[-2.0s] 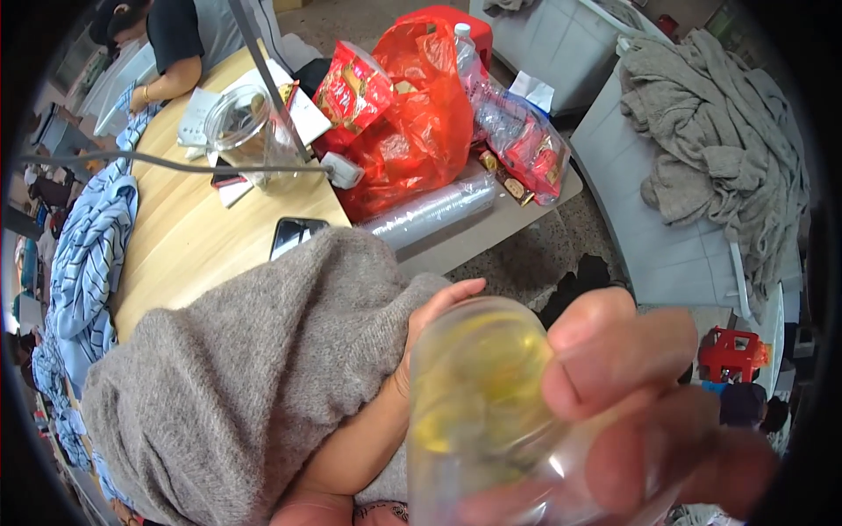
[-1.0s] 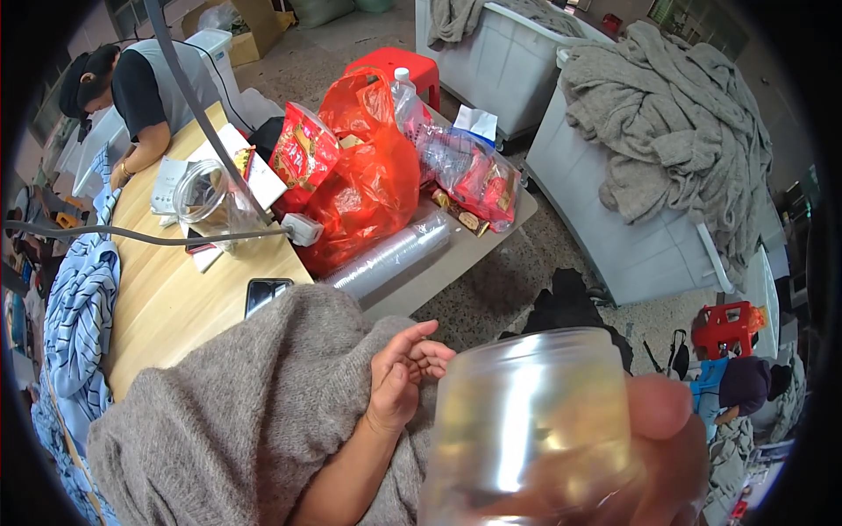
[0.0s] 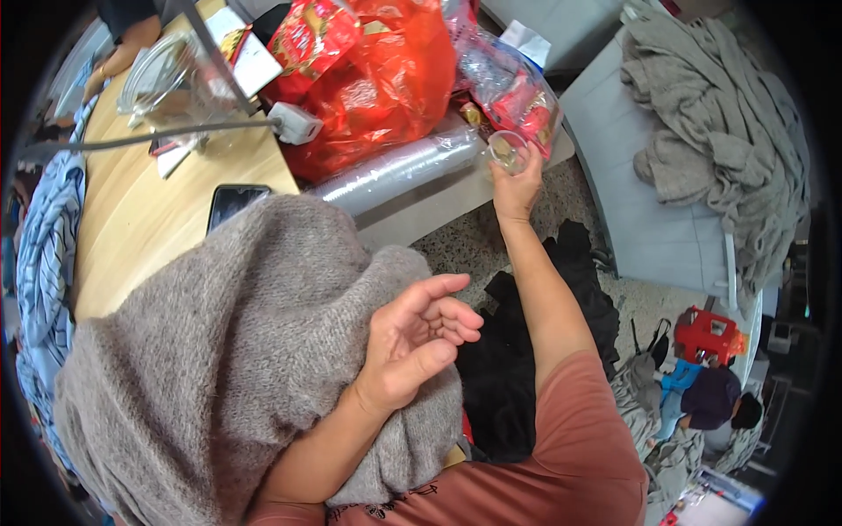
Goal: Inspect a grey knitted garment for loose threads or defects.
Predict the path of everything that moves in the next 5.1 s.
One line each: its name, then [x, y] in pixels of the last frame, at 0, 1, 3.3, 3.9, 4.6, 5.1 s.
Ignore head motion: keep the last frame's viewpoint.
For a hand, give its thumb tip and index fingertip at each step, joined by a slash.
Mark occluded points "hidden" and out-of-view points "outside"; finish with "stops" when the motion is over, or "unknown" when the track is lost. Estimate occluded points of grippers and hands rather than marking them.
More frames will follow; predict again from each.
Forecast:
clear plastic cup: [508, 151] [493, 170] stops
grey knitted cardigan: [408, 441] [378, 520] outside outside outside outside
left hand: [446, 348]/[460, 277] outside outside outside outside outside
right hand: [493, 163]/[531, 142] [458, 445]/[457, 438] outside [392, 502]/[393, 496] [390, 517]/[377, 518] outside

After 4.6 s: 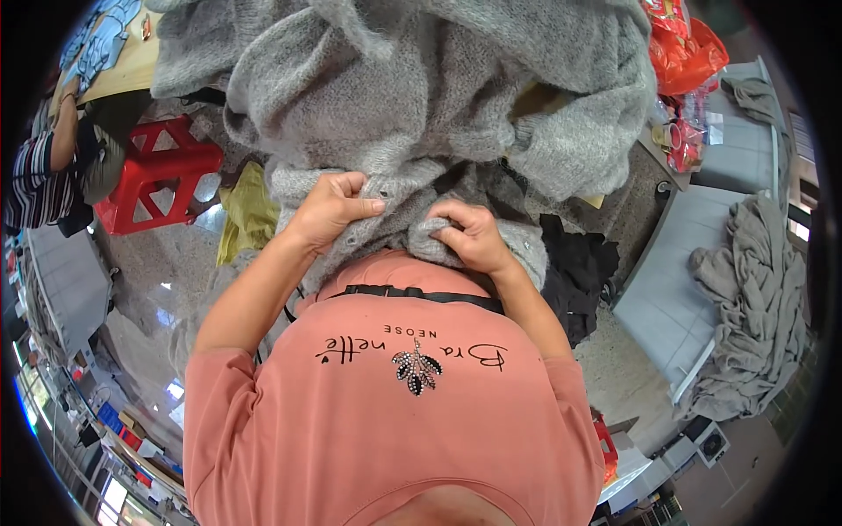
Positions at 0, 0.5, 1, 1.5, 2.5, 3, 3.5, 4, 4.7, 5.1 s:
grey knitted cardigan: [405, 217] [398, 213] [382, 195] [391, 209] [392, 206] [399, 206] [415, 208] [422, 203] [417, 210] [410, 205]
left hand: [385, 207]/[384, 199] [401, 208]/[402, 209] [412, 201]/[417, 197] [408, 211]/[407, 209] [327, 194]/[333, 182] [347, 210]/[356, 201] [334, 219]/[333, 221] [374, 224]/[377, 216] [432, 210]/[431, 213] [418, 217]/[420, 210]
right hand: [437, 234]/[429, 220] [421, 228]/[416, 221] [430, 203]/[426, 197] [432, 218]/[427, 214] [471, 214]/[464, 201] [499, 210]/[485, 192] [529, 183]/[526, 170] [517, 193]/[516, 179] [439, 246]/[433, 239] [437, 220]/[434, 213]

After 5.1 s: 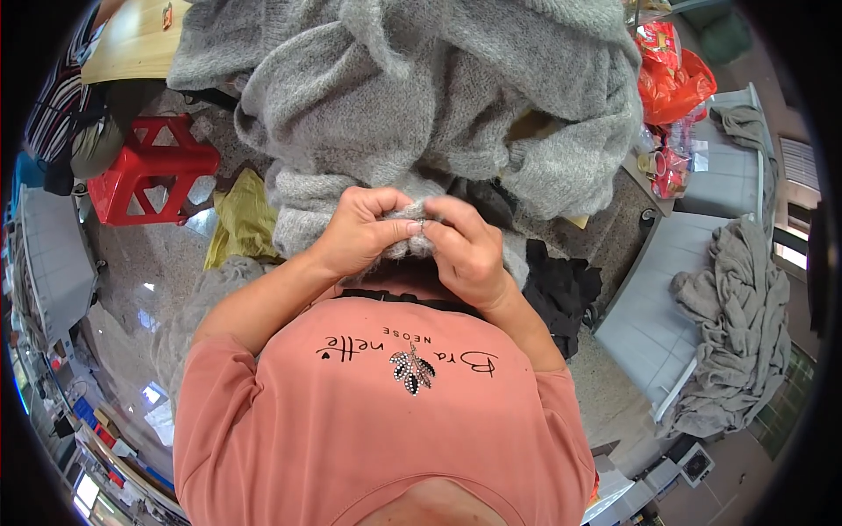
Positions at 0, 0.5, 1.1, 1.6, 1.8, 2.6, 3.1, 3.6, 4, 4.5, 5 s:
grey knitted cardigan: [412, 217] [415, 229] [418, 219] [404, 206] [401, 215] [426, 228] [415, 217] [404, 223] [403, 227] [412, 226] [408, 216]
left hand: [417, 229]/[420, 222] [411, 225]/[412, 219] [404, 223]/[414, 221] [347, 217]/[358, 206] [365, 227]/[364, 224] [422, 215]/[418, 221] [417, 228]/[418, 225] [401, 229]/[396, 227] [399, 224]/[399, 218] [402, 222]/[401, 216] [401, 232]/[406, 228]
right hand: [436, 233]/[435, 225] [437, 232]/[422, 216] [439, 233]/[437, 225] [473, 203]/[472, 188] [460, 209]/[458, 190] [429, 271]/[425, 258] [444, 237]/[431, 228] [430, 233]/[413, 221] [430, 227]/[417, 212] [427, 234]/[417, 217] [430, 242]/[431, 233]

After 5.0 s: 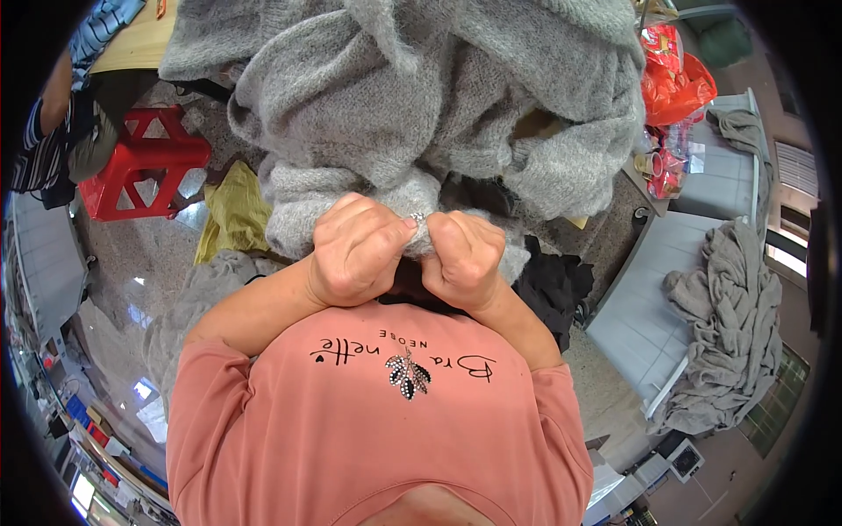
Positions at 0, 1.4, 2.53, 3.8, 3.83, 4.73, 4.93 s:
grey knitted cardigan: [410, 213] [414, 224] [412, 212] [393, 209] [393, 212] [436, 213] [440, 204]
left hand: [403, 230]/[409, 227] [410, 235]/[405, 230] [407, 204]/[401, 207] [347, 206]/[346, 202] [342, 205]/[342, 201] [442, 214]/[438, 224] [441, 202]/[436, 213]
right hand: [431, 240]/[433, 231] [432, 243]/[435, 231] [421, 209]/[434, 212] [446, 227]/[448, 219] [448, 231]/[448, 221] [450, 250]/[449, 235] [442, 244]/[441, 229]

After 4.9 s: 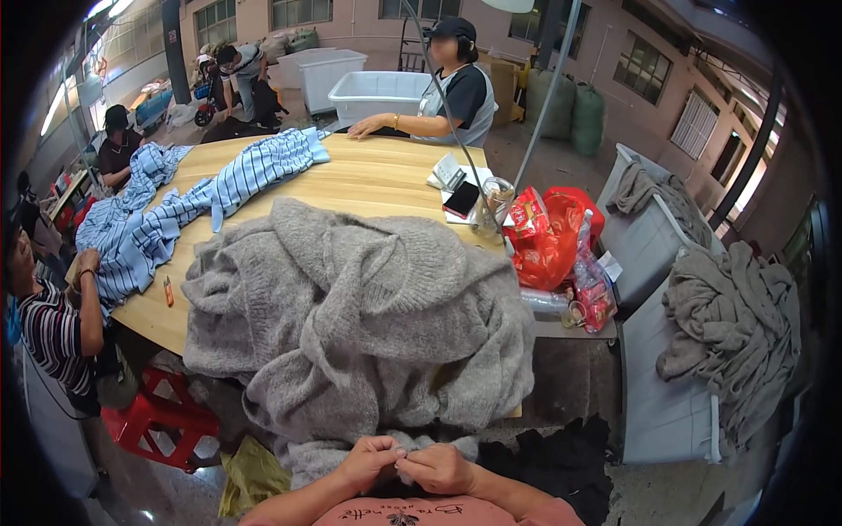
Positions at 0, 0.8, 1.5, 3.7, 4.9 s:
right hand: [408, 472]/[400, 464] [413, 450]/[399, 444] [408, 457]/[404, 452] [395, 453]/[392, 453] [420, 448]/[422, 443]

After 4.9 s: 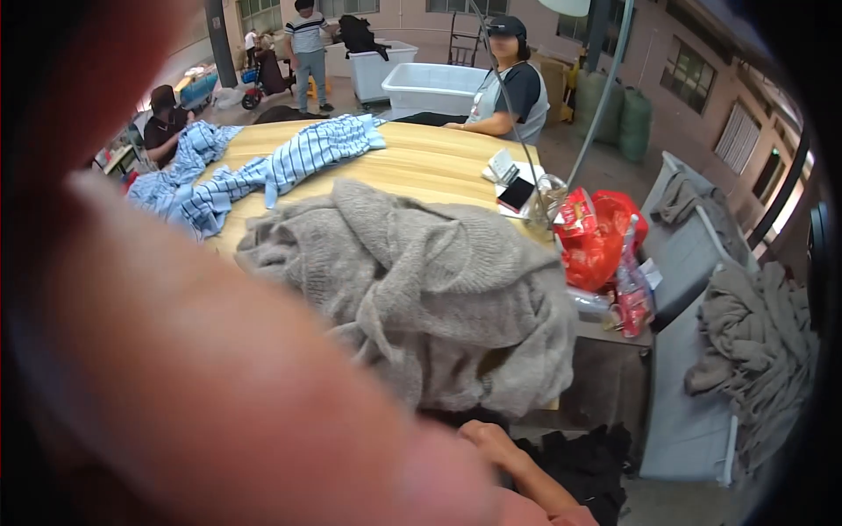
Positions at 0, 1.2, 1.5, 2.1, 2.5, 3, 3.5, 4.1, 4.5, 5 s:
grey knitted cardigan: [447, 270] [446, 290] [450, 297] [435, 285] [435, 285] [438, 289] [478, 319] [473, 317] [430, 337] [402, 356]
left hand: outside/[182, 121] [364, 322]/[346, 298] [358, 320]/[341, 297] [362, 325]/[347, 300] [368, 324]/[354, 301] [338, 296]/[341, 293] [425, 463]/[423, 454] [427, 376]/[430, 375] [389, 348]/[411, 349] [271, 445]/[295, 441]
right hand: [453, 439]/[456, 433] [460, 444]/[464, 430] [460, 440]/[463, 429] [464, 441]/[467, 431] [470, 440]/[473, 431] [470, 438]/[471, 428] [461, 445]/[462, 437] [457, 452]/[467, 448] [451, 469]/[446, 461] [532, 389]/[553, 371]

